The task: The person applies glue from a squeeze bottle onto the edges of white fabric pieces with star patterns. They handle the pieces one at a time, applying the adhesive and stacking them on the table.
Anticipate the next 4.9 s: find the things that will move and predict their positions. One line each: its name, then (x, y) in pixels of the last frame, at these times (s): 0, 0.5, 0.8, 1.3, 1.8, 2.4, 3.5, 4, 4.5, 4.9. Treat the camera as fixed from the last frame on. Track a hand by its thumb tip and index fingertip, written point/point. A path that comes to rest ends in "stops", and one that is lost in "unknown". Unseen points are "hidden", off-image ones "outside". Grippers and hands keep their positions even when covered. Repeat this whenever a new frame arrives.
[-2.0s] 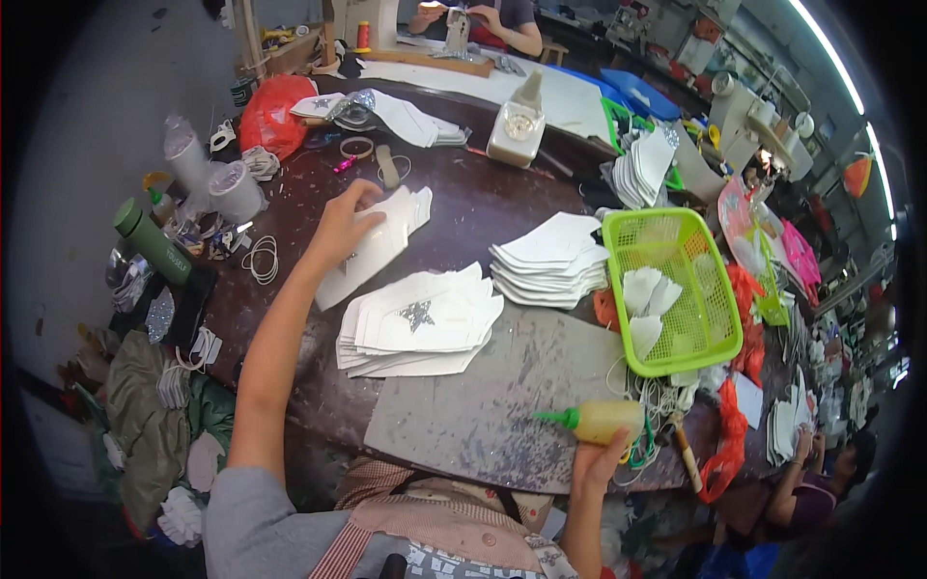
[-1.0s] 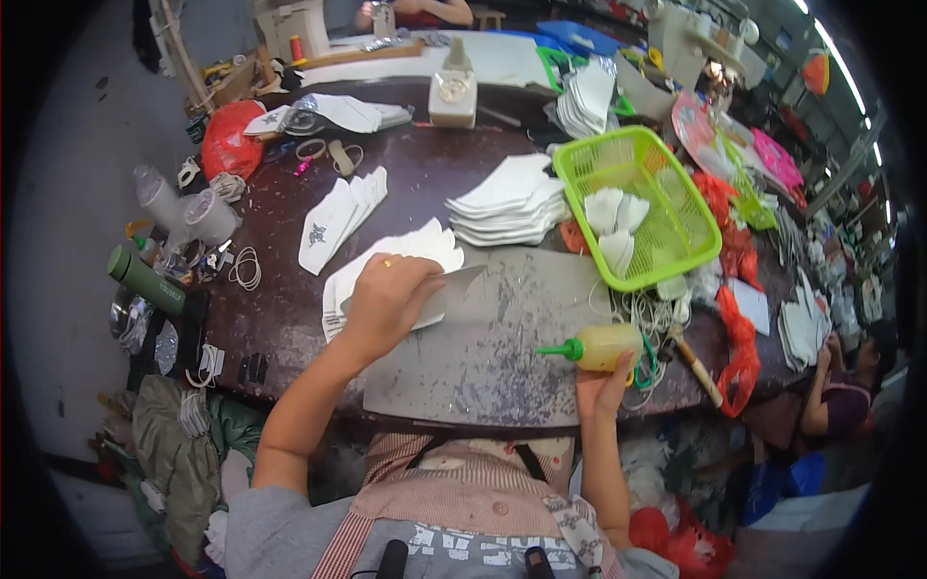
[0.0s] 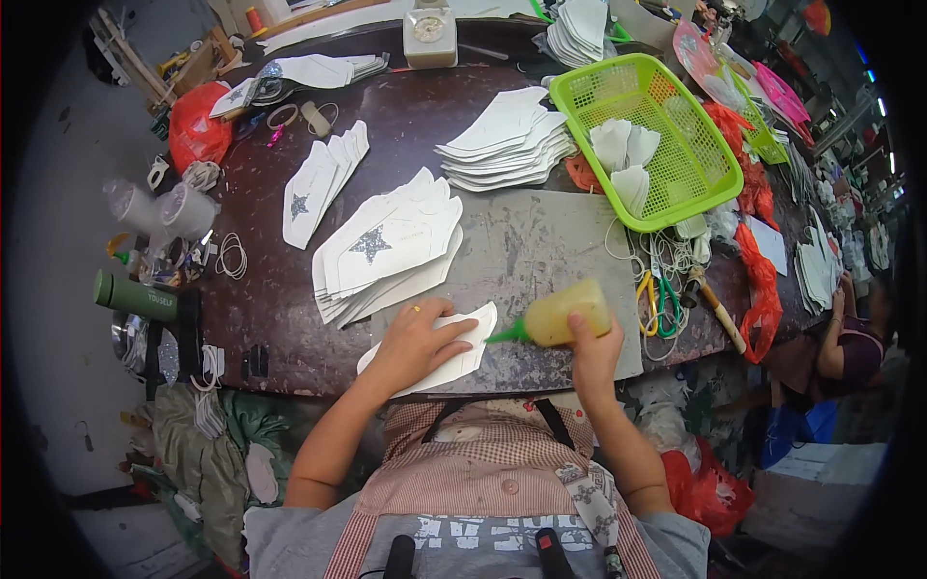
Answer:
yellow glue squeeze bottle with green nozzle: (562, 316) (561, 321) (584, 322) (624, 307) (633, 309) (628, 304) (598, 300) (572, 284) (574, 312) (562, 333)
white fabric piece with star: (433, 349) (433, 349) (434, 348) (433, 350) (343, 253) (298, 203) stops
white fabric piece with star: (380, 240) (380, 240) (380, 240) (380, 240) (380, 240) (380, 240) (437, 363) stops
left hand: (465, 350)/(471, 325) (465, 347)/(471, 323) (468, 345)/(479, 323) (463, 346)/(487, 314) (331, 233)/(263, 182) (271, 269)/(248, 261) (464, 350)/(473, 319) (464, 350)/(475, 325) (465, 350)/(456, 284) (466, 349)/(458, 284)
right hand: (570, 312)/(577, 301) (567, 322)/(575, 306) (611, 316)/(598, 297) (653, 314)/(635, 286) (660, 315)/(644, 290) (657, 311)/(642, 286) (623, 297)/(614, 280) (586, 279)/(585, 271) (585, 311)/(586, 301) (571, 335)/(575, 322)

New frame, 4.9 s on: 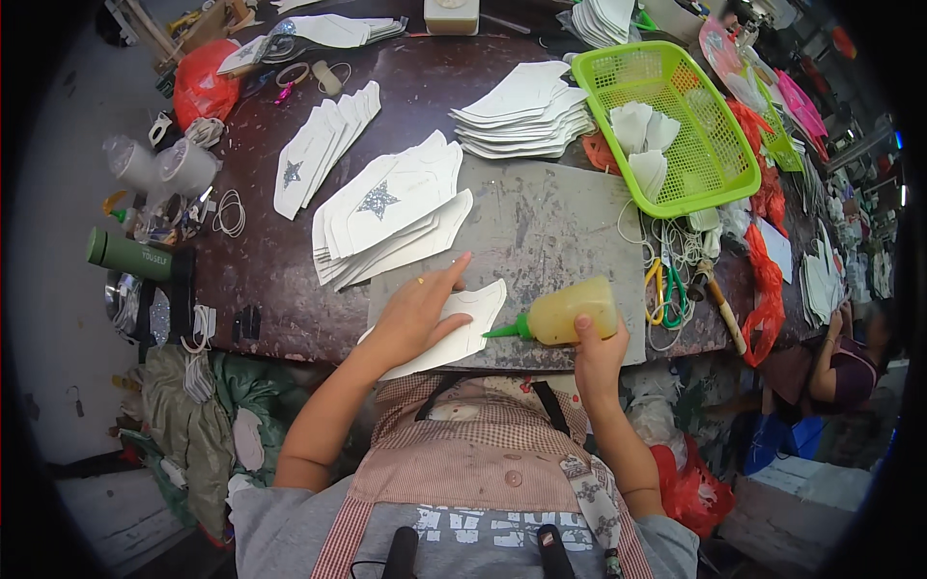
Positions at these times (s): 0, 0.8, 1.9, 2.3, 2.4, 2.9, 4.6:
yellow glue squeeze bottle with green nozzle: (568, 313) (634, 285) (584, 268) (579, 256) (581, 256) (584, 276) (629, 271)
white fabric piece with star: (440, 330) (295, 171) (296, 168) (296, 168) (296, 168) (296, 168) hidden
white fabric piece with star: (387, 197) (387, 197) (438, 331) (439, 332) (440, 330) (440, 329) (289, 180)
left hand: (467, 322)/(464, 253) (302, 141)/(284, 120) (467, 322)/(477, 288) (467, 323)/(483, 295) (467, 323)/(483, 295) (466, 322)/(482, 294) (441, 187)/(427, 160)
right hand: (577, 315)/(581, 302) (662, 294)/(644, 268) (598, 268)/(598, 256) (593, 252)/(593, 245) (592, 253)/(593, 245) (588, 279)/(593, 268) (654, 279)/(643, 254)

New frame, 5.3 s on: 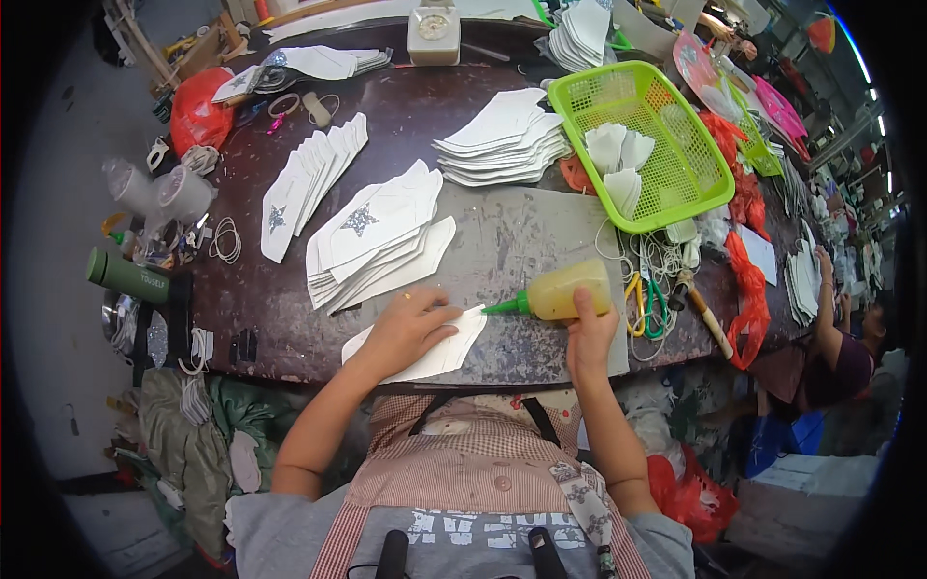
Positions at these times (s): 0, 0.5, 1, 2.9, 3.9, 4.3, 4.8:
yellow glue squeeze bottle with green nozzle: (565, 291) (564, 293) (555, 328) (589, 301) (557, 319) (558, 317) (625, 291)
white fabric piece with star: (420, 346) (419, 348) (420, 346) (270, 217) (270, 217) (270, 217) hidden
white fabric piece with star: (369, 217) (369, 217) (369, 217) (429, 345) (430, 345) (431, 344) (266, 228)
left hand: (453, 334)/(457, 315) (455, 335)/(456, 316) (454, 334)/(456, 315) (446, 337)/(456, 316) (454, 343)/(460, 315) (454, 341)/(460, 313) (248, 200)/(243, 183)
right hand: (581, 288)/(581, 280) (576, 289)/(577, 282) (565, 329)/(569, 319) (614, 305)/(607, 285) (569, 319)/(575, 305) (569, 319)/(571, 307) (652, 297)/(635, 273)

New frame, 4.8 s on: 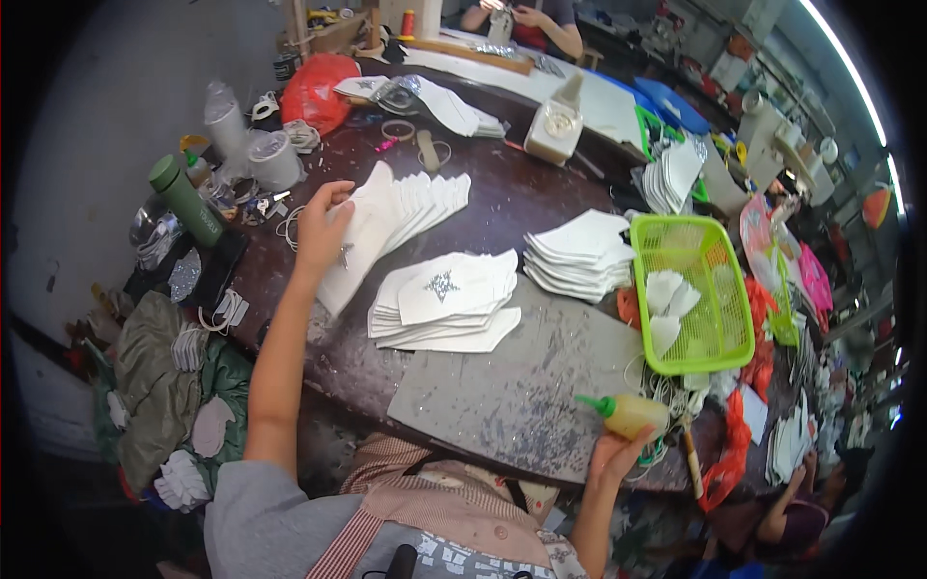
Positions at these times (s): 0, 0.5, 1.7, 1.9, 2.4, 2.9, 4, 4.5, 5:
yellow glue squeeze bottle with green nozzle: (633, 417) (633, 411) (596, 407) (583, 393) (572, 413) (552, 431) (627, 404) (630, 407) (606, 409)
white fabric piece with star: (449, 285) (449, 285) (441, 404) (442, 404) (441, 406) (442, 405) (340, 241) stops
white fabric piece with star: hidden hidden (442, 281) (442, 281) (442, 281) (442, 281) (442, 281) (439, 288) (453, 409)
left hand: (349, 206)/(350, 187) (489, 267)/(487, 248) (482, 407)/(492, 393) (484, 410)/(495, 393) (483, 410)/(494, 393) (484, 409)/(494, 393) (421, 231)/(426, 211) (485, 293)/(483, 271) (478, 411)/(495, 394)
right hand: (655, 428)/(646, 404) (653, 423)/(645, 401) (612, 413)/(610, 399) (597, 396)/(596, 388) (582, 415)/(588, 407) (563, 432)/(572, 419) (645, 413)/(644, 399) (649, 419)/(644, 399) (625, 415)/(621, 400)

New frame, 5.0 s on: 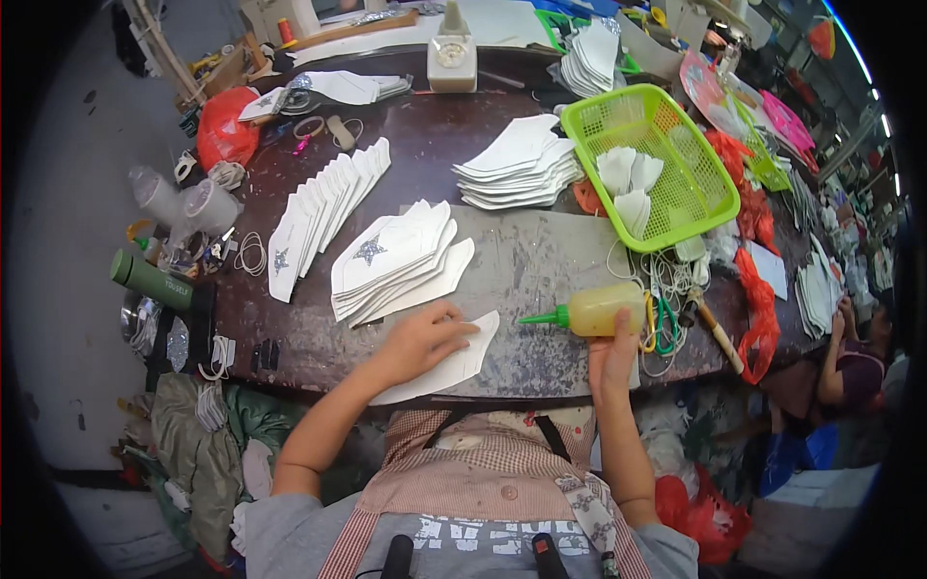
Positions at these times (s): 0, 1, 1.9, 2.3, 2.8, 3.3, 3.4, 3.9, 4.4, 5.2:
yellow glue squeeze bottle with green nozzle: (603, 310) (558, 326) (622, 306) (624, 303) (627, 305) (631, 308) (626, 308) (566, 298) (564, 302) (550, 339)
white fabric piece with star: (437, 360) (440, 357) (351, 297) (287, 257) stops
white fabric piece with star: (380, 246) (380, 246) (380, 246) (380, 246) (381, 247) (430, 264) (429, 339) (435, 359) stops
left hand: (464, 353)/(474, 331) (472, 353)/(480, 331) (341, 273)/(336, 249) (282, 222)/(275, 210) (436, 237)/(424, 212) (432, 266)/(441, 228) (447, 326)/(460, 288) (460, 351)/(475, 328) stops
right hand: (623, 310)/(616, 295) (565, 325)/(574, 312) (644, 307)/(637, 292) (648, 306)/(641, 289) (652, 311)/(642, 291) (655, 312)/(642, 292) (651, 314)/(636, 294) (579, 293)/(580, 288) (575, 297)/(577, 291) (557, 340)/(565, 327)

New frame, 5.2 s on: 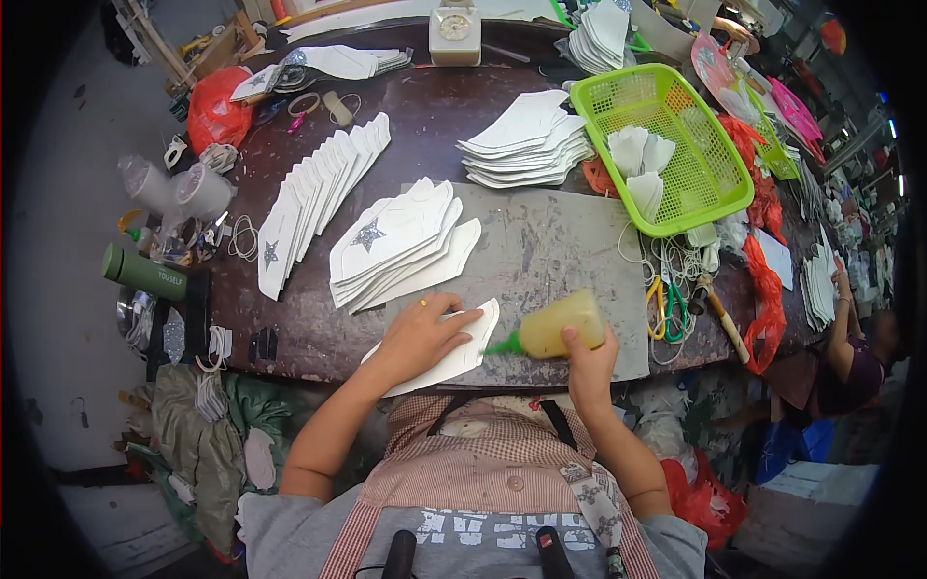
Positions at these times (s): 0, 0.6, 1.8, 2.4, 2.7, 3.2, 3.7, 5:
yellow glue squeeze bottle with green nozzle: (558, 326) (627, 296) (631, 290) (629, 290) (626, 288) (634, 286) (622, 292) (569, 321)
white fabric piece with star: (437, 349) (438, 349) (270, 254) stops
white fabric piece with star: (378, 232) (378, 232) (378, 232) (378, 232) (378, 232) (382, 237) (446, 353) (440, 349)
left hand: (465, 340)/(478, 314) (470, 341)/(490, 312) (257, 247)/(222, 233) (245, 309)/(230, 317) (402, 218)/(395, 189) (429, 215)/(415, 197) (468, 341)/(474, 316) (466, 338)/(470, 287)
right hand: (566, 326)/(573, 313) (656, 301)/(643, 278) (657, 298)/(648, 275) (656, 297)/(643, 275) (651, 296)/(638, 273) (662, 292)/(649, 271) (649, 298)/(640, 276) (574, 325)/(586, 309)

